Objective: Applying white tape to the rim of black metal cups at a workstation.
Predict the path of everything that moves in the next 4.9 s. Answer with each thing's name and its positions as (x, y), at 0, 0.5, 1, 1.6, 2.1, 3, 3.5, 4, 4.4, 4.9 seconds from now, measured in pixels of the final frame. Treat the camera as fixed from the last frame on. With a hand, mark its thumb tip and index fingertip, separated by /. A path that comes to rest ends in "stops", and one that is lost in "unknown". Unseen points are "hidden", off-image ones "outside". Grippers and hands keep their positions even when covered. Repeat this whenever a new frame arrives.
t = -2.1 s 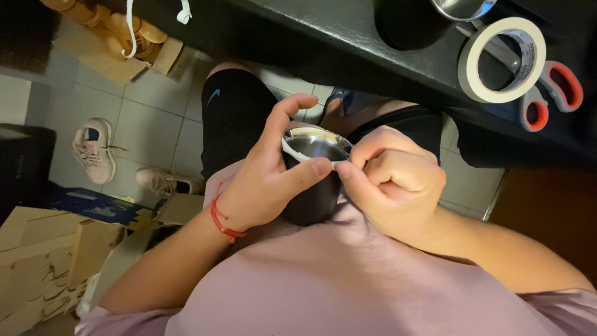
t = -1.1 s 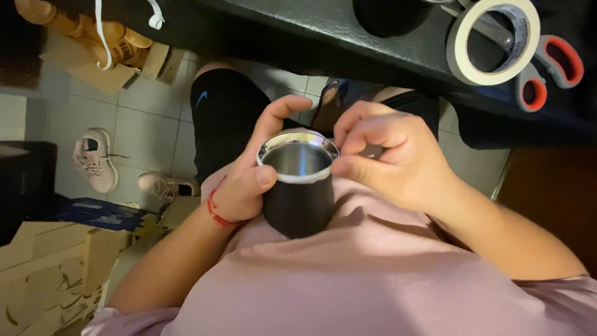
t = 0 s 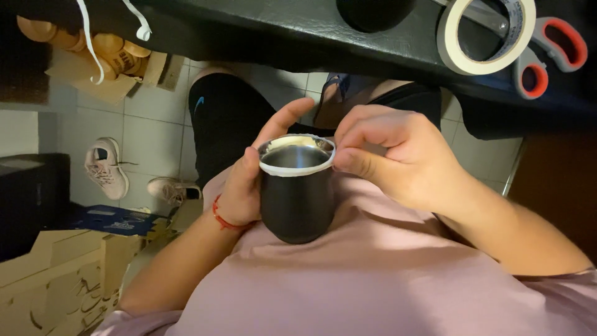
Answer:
black metal cup with taped rim: (297, 189) (298, 204) (299, 212) (272, 214) (212, 167) (204, 175) (244, 176) (255, 201) (258, 192) (271, 190)
white tape strip: (312, 171) (309, 191) (310, 218) hidden hidden hidden hidden hidden hidden hidden
short white tape strip: (138, 20) (138, 20) (138, 20) (138, 20) (138, 20) (204, 78) (256, 167) (290, 140) (285, 144) (299, 165)
left hand: (251, 152)/(313, 104) (254, 161)/(331, 113) (248, 186)/(319, 102) (211, 251)/(278, 200) (161, 165)/(173, 120) (150, 156)/(187, 121) (193, 152)/(242, 109) (204, 170)/(281, 118) (213, 160)/(253, 106) (292, 214)/(253, 106)
right hand: (335, 156)/(343, 169) (329, 181)/(362, 175) (349, 180)/(299, 159) (316, 198)/(260, 146) (216, 125)/(185, 89) (230, 83)/(244, 101) (287, 176)/(290, 185) (302, 168)/(304, 157) (290, 167)/(297, 167) (315, 201)/(332, 175)

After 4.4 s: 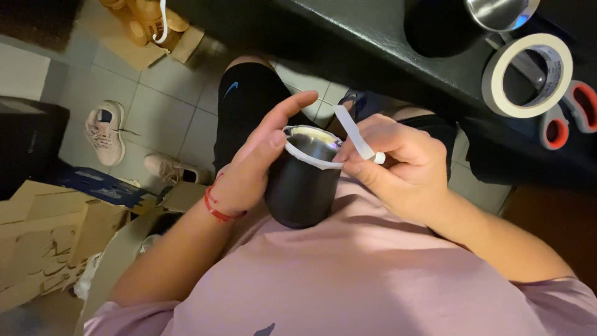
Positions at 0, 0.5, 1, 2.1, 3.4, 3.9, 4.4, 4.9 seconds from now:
black metal cup with taped rim: (305, 177) (324, 177) (316, 183) (319, 187) (320, 183) (321, 185) (318, 184) (322, 188)
short white tape strip: (355, 135) (380, 153) (393, 165) (351, 183) (358, 175) (363, 177) (352, 171) (349, 182)
left hand: (281, 135)/(313, 97) (343, 203)/(324, 94) (309, 160)/(331, 133) (330, 169)/(332, 142) (304, 165)/(331, 137) (304, 173)/(330, 138) (297, 161)/(332, 139) (296, 170)/(334, 139)
right hand: (347, 159)/(353, 160) (380, 192)/(398, 171) (397, 199)/(397, 187) (371, 193)/(371, 206) (382, 169)/(375, 172) (387, 168)/(389, 164) (386, 163)/(398, 157) (373, 162)/(389, 140)

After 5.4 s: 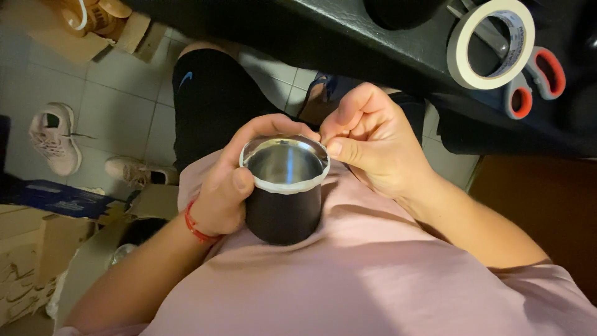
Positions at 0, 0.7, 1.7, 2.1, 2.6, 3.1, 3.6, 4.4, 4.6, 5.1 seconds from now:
black metal cup with taped rim: (284, 189) (286, 208) (300, 213) (310, 207) (327, 218) (351, 208) (349, 215) (355, 231) (360, 231) (364, 233)
short white tape strip: (309, 185) (299, 201) hidden hidden hidden hidden hidden hidden hidden hidden
left hand: (247, 177)/(297, 131) (243, 174)/(326, 114) (315, 192)/(309, 179) (289, 193)/(275, 201) (303, 198)/(319, 201) (354, 203)/(316, 205) (342, 199)/(342, 185) (371, 265)/(357, 202) (339, 237)/(342, 197) (363, 218)/(342, 214)
right hand: (331, 147)/(344, 122) (326, 165)/(310, 156) (328, 195)/(320, 188) (369, 183)/(315, 159) (367, 176)/(346, 193) (428, 199)/(374, 165) (376, 166)/(360, 191) (405, 208)/(377, 212) (400, 194)/(378, 205) (376, 224)/(364, 203)

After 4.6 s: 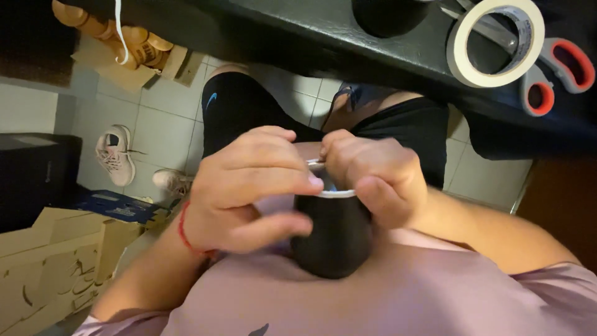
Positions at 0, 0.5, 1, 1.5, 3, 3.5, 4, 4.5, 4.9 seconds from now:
black metal cup with taped rim: (331, 221) (337, 223) (342, 224) (346, 217) (339, 167) (334, 129) (340, 95) (338, 107) (337, 113)
thin gold ring: hidden hidden hidden hidden outside outside (295, 33) (312, 89) (311, 97)
left hand: (312, 226)/(313, 189) (331, 208)/(323, 207) (330, 208)/(340, 192) (314, 204)/(313, 209) (299, 226)/(328, 169) outside (292, 103)/outside (307, 142)/(302, 45) (306, 153)/(299, 54)
right hand: (360, 184)/(358, 200) (341, 212)/(342, 197) (380, 188)/(353, 189) (405, 188)/(357, 174) (374, 136)/(309, 147) (390, 134)/(330, 87) (377, 117)/(359, 62) (365, 137)/(357, 75) (368, 146)/(355, 81)

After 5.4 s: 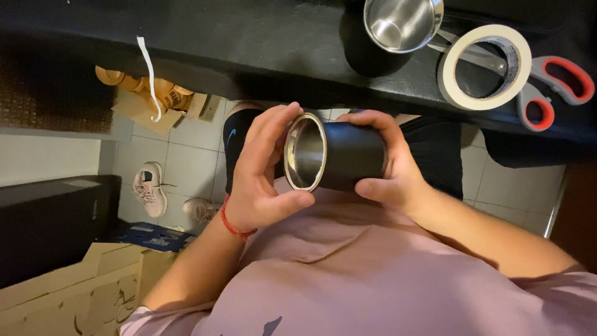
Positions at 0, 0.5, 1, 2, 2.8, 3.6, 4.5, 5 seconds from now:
black metal cup with taped rim: (336, 154) (338, 155) (337, 166) (355, 126) (349, 142) (333, 187) (337, 157) (343, 158)
thin gold ring: (307, 151) (325, 155) (332, 162) (281, 41) (289, 27) stops
left hand: (309, 200)/(296, 111) (315, 202)/(302, 112) (297, 144)/(309, 129) (243, 30)/(257, 22) (299, 127)/(316, 119) (314, 144)/(319, 148) outside (200, 21)/(203, 43)
right hand: (359, 187)/(354, 121) (369, 188)/(359, 121) (383, 168)/(342, 129) (406, 125)/(335, 120) (389, 166)/(342, 115) (366, 207)/(339, 143) (380, 163)/(336, 121) (355, 196)/(334, 131)

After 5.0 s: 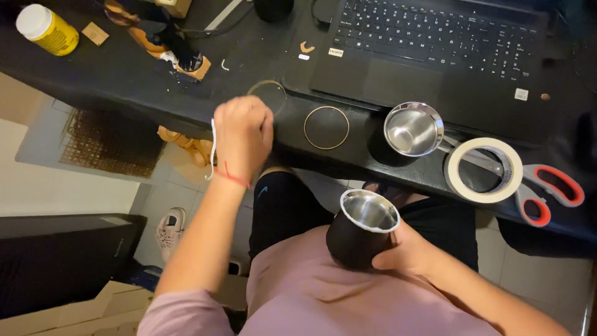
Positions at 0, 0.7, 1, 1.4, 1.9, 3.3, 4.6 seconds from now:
black metal cup with taped rim: (363, 229) (367, 220) (346, 194) (320, 145) (239, 23) (263, 42) (263, 42)
thin gold ring: (267, 99) (328, 119) stops
left hand: (262, 113)/(261, 128) (323, 164)/(326, 143) (362, 235)/(340, 165) (349, 174)/(325, 112) (266, 42)/(223, 17) (337, 155)/(313, 105) (390, 174)/(391, 133)
right hand: (372, 265)/(356, 202) (362, 259)/(360, 201) (350, 227)/(352, 170) (345, 227)/(358, 161) (405, 243)/(394, 222) (400, 246)/(386, 227) (409, 250)/(396, 233)

